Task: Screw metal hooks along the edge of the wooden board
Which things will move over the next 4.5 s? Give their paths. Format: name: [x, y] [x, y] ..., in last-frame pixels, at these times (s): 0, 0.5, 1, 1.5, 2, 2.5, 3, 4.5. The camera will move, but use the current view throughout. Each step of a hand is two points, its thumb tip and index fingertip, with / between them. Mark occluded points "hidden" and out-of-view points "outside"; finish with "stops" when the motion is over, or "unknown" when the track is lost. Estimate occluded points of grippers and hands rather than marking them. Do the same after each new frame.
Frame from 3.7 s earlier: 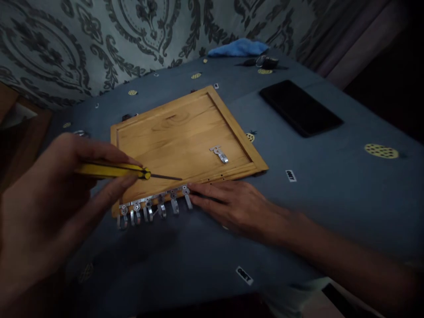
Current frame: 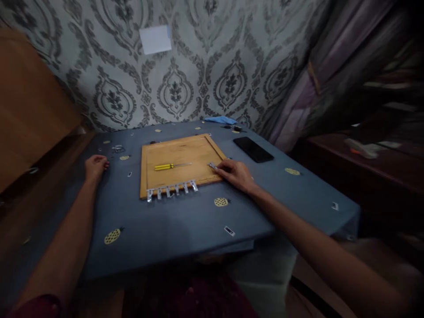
silver metal hook: [213, 166] [213, 166] [214, 166] [208, 181] stops

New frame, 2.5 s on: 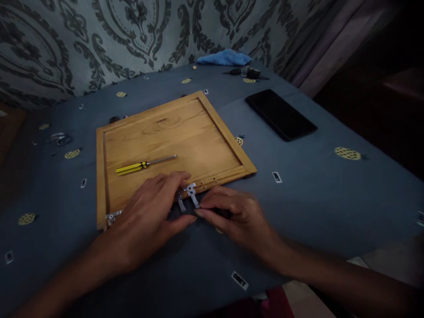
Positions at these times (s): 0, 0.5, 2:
left hand: [188, 214]/[191, 182] [191, 212]/[192, 181] [191, 206]/[190, 180]
right hand: [195, 209]/[198, 217] [196, 208]/[197, 216] [212, 210]/[194, 200]

